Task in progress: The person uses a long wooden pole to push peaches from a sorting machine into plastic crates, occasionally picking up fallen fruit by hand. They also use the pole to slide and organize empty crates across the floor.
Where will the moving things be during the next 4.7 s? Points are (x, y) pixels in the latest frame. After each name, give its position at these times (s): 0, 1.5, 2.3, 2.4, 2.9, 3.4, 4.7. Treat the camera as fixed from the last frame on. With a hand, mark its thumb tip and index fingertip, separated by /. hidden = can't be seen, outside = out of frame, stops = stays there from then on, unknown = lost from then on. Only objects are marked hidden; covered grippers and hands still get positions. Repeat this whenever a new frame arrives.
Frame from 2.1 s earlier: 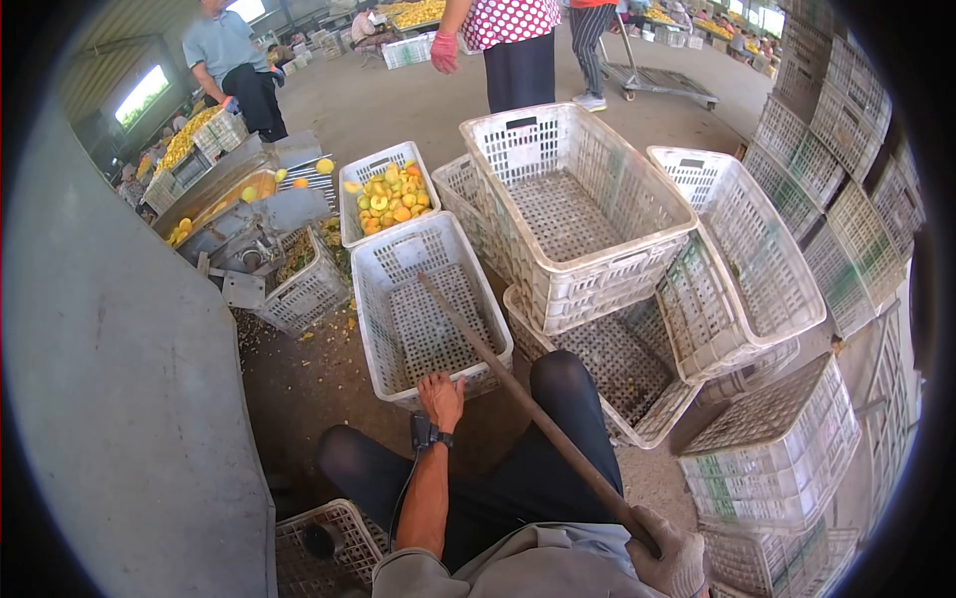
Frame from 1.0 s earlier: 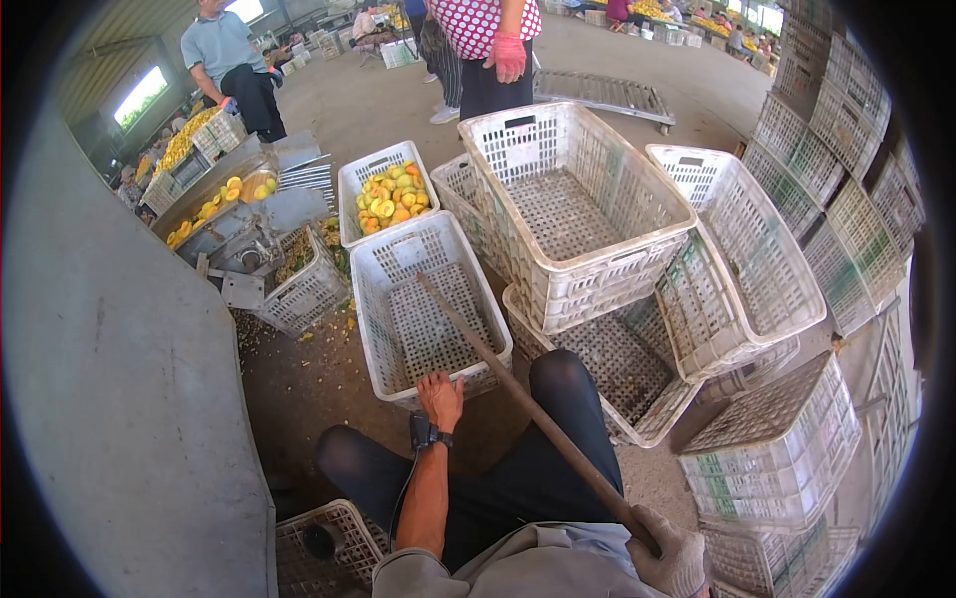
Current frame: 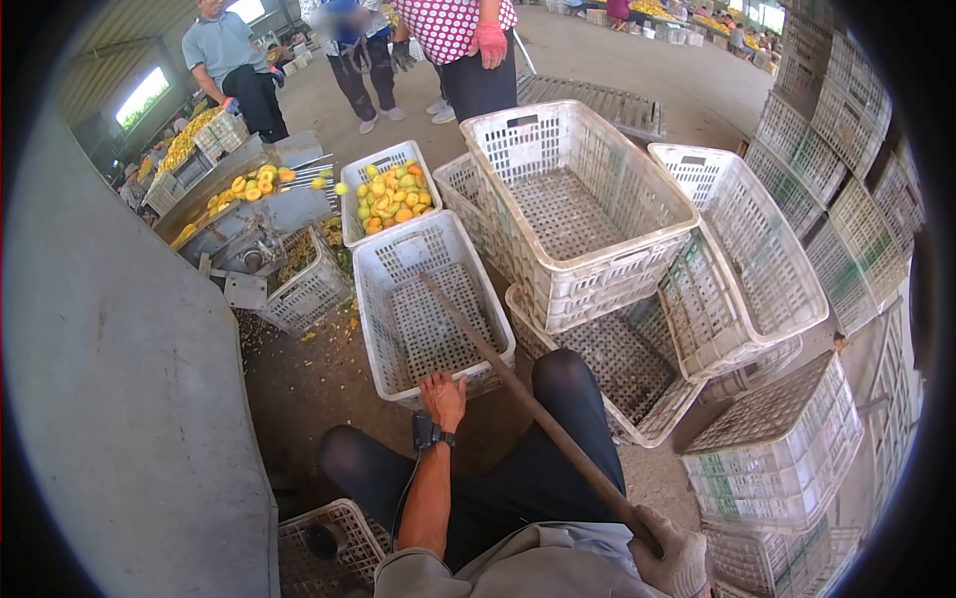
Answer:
long wooden pole: (535, 408) (534, 407) (534, 407) (534, 407) (534, 408) (534, 407) (408, 235)
white plastic crate: (432, 309) (432, 309) (432, 309) (432, 309) (432, 308) (431, 308) (368, 213)
left hand: (465, 378)/(449, 376) (466, 377)/(448, 377) (465, 377)/(448, 378) (465, 378)/(448, 377) (466, 377)/(448, 377) (465, 377)/(449, 377) (436, 339)/(429, 327)
right hand: (640, 545)/(644, 510) (643, 543)/(644, 510) (642, 542)/(645, 507) (642, 542)/(645, 507) (643, 542)/(645, 508) (642, 543)/(644, 509) (451, 280)/(448, 266)

